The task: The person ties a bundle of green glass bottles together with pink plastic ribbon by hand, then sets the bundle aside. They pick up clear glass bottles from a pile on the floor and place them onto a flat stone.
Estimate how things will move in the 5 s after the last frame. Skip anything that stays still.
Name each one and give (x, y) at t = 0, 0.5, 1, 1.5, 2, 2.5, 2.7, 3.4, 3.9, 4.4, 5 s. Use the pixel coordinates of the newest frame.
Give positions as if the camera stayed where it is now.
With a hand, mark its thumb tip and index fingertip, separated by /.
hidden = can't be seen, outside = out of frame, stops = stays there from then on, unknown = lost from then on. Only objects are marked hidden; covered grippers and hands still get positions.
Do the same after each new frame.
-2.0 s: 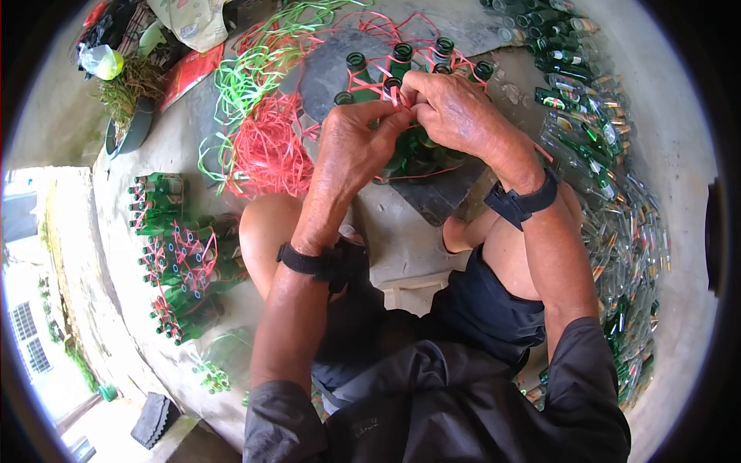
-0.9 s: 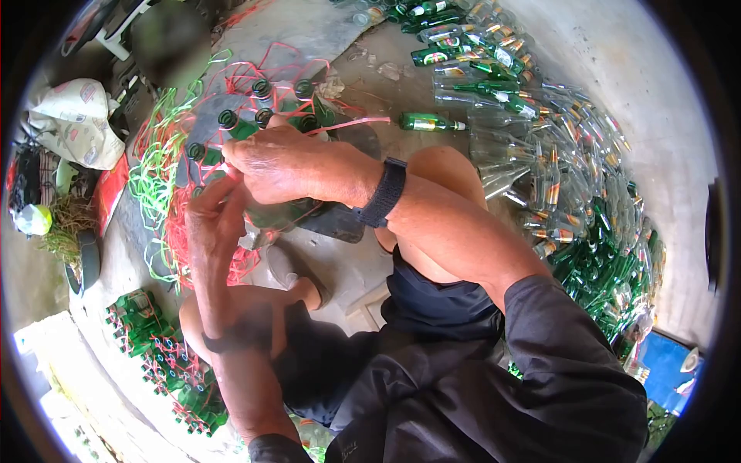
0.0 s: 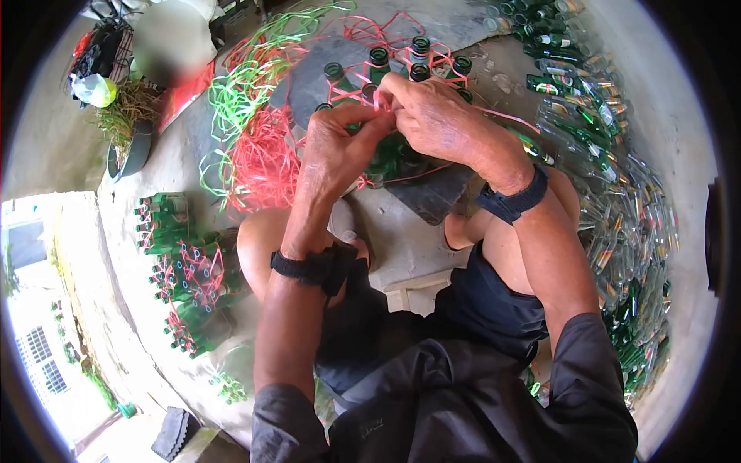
pink plastic ribbon: (384, 105) (383, 109) (380, 111) (378, 109) (378, 111) (380, 116) (382, 119) (390, 131) stops
left hand: (388, 121)/(385, 119) (385, 123)/(387, 118) (383, 116)/(386, 113) (378, 115)/(383, 111) (378, 116)/(382, 111) (377, 118)/(379, 115) (380, 118)/(380, 109) (381, 122)/(382, 116) (384, 138)/(385, 121) stops
right hand: (402, 111)/(393, 100) (410, 112)/(392, 98) (401, 114)/(398, 111) (395, 117)/(393, 109) (396, 112)/(401, 113) (404, 119)/(408, 117) (406, 126)/(408, 126) (415, 191)/(413, 187) (401, 191)/(395, 186) (401, 200)/(395, 197) (399, 182)/(409, 162)

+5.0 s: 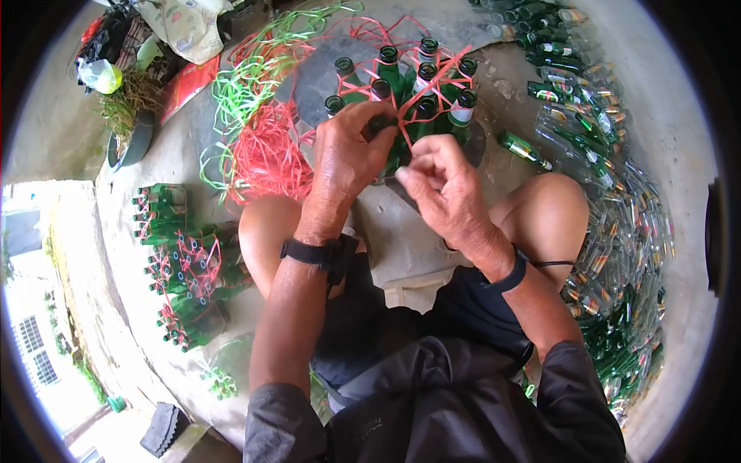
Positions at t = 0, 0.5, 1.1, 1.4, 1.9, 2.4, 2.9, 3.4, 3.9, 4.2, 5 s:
pink plastic ribbon: (401, 120) (402, 123) (403, 124) (399, 120) (400, 123) (410, 104) (405, 109) (402, 118) stops
left hand: (389, 130)/(390, 112) (390, 129)/(390, 113) (391, 130)/(392, 114) (391, 127)/(391, 109) (392, 133)/(389, 111) (391, 130)/(391, 104) (379, 159)/(369, 129) (344, 225)/(341, 194) (336, 224)/(333, 203) (343, 226)/(337, 207) (377, 159)/(371, 117)
right hand: (404, 174)/(414, 155) (407, 150)/(413, 166) (407, 154)/(417, 165) (407, 152)/(418, 166) (405, 157)/(410, 162) (403, 155)/(413, 162) (415, 173)/(419, 165) (519, 178)/(513, 163) (524, 199)/(521, 185) (525, 208)/(525, 190) (520, 220)/(531, 209)

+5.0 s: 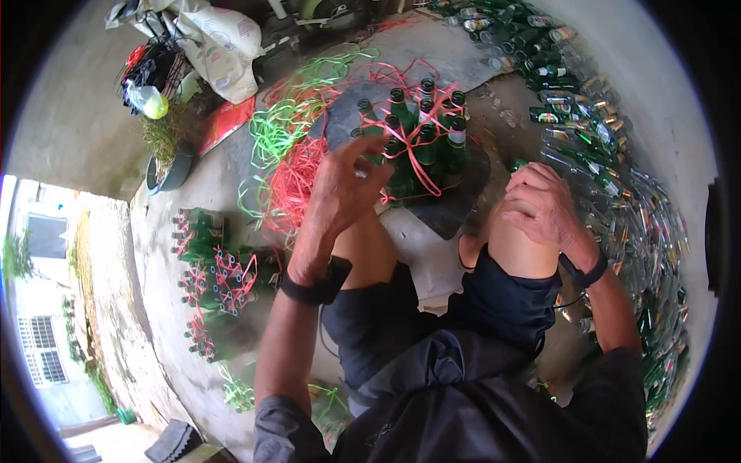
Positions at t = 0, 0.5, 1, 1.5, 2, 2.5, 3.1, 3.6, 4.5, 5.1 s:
left hand: (389, 169)/(383, 140) (430, 133)/(427, 94) (446, 121)/(432, 92) (431, 118)/(422, 96) (419, 118)/(425, 97) (422, 129)/(441, 95) (428, 136)/(438, 103) (419, 133)/(435, 103) (402, 119)/(432, 98) (400, 114)/(429, 105)

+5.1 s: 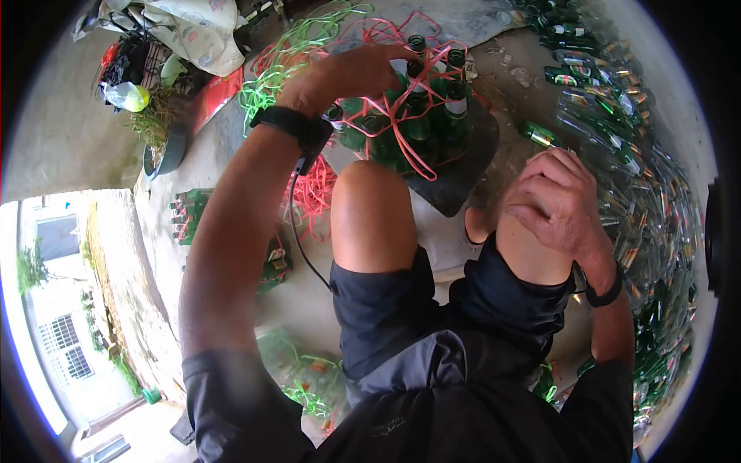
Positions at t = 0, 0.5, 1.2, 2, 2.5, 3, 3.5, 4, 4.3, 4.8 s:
bundle of green glass bottles: (405, 112) (405, 112) (405, 112) (408, 112) (405, 110) (394, 117) (317, 180) (279, 267) (284, 302) (281, 324)
pink plastic ribbon: (393, 117) (393, 117) (393, 117) (387, 117) (383, 118) (358, 129) (289, 205) (263, 293) (268, 317) (270, 340)
left hand: (385, 80)/(421, 67) (375, 82)/(396, 66) (428, 86)/(390, 93) (434, 90)/(396, 89) (418, 89)/(389, 89) (389, 97)/(360, 100) (305, 156)/(283, 166) (257, 266)/(254, 285) (266, 301)/(267, 311) (260, 331)/(266, 336)
right hand: (516, 210)/(534, 196) (516, 209)/(534, 198) (518, 211)/(534, 196) (518, 207)/(535, 195) (518, 208)/(532, 197) (521, 206)/(535, 200) (520, 200)/(529, 195) (517, 190)/(517, 184) (522, 183)/(522, 178) (524, 181)/(523, 174)

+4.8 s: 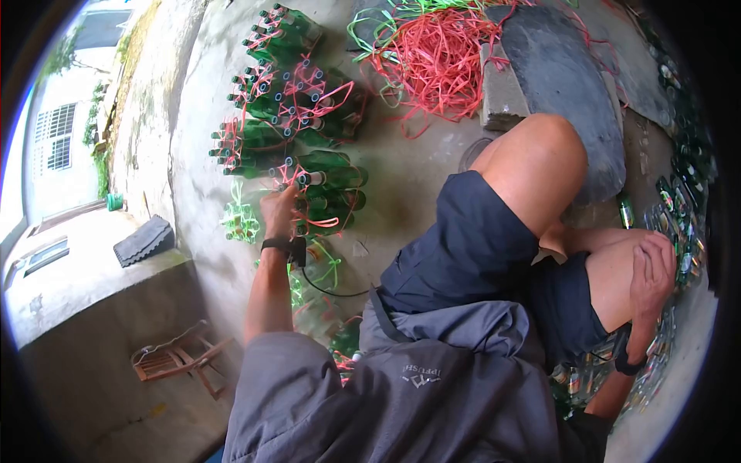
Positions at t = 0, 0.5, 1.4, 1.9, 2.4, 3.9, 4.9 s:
bundle of green glass bottles: (318, 191) (303, 195) (307, 192) (303, 189) (303, 189) (301, 195) (301, 195)
left hand: (293, 186)/(294, 195) (277, 189)/(278, 194) (276, 192)/(277, 193) (276, 181)/(281, 186) (278, 179)/(283, 184) (308, 232)/(301, 219) (317, 249)/(310, 235)

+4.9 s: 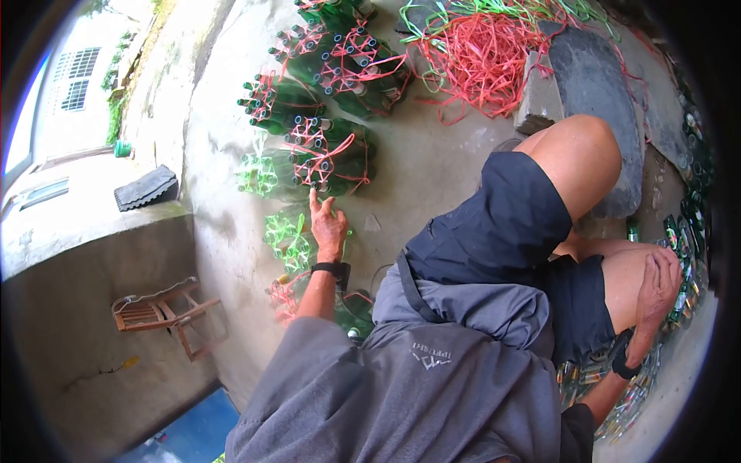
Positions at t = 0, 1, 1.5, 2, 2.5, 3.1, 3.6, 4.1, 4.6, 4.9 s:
left hand: (336, 212)/(331, 197) (351, 207)/(348, 193) (518, 130)/(516, 126) (582, 155)/(580, 140) (474, 130)/(483, 137) (477, 138)/(487, 151) (489, 156)/(494, 141) (588, 125)/(578, 104) unknown
right hand: (655, 258)/(658, 254) (655, 262)/(657, 258) (646, 269)/(653, 272) (634, 313)/(643, 311) (606, 326)/(611, 324) (533, 304)/(533, 300) (542, 263)/(540, 259) (550, 245)/(546, 244) (533, 205)/(528, 209) (543, 219)/(537, 226)

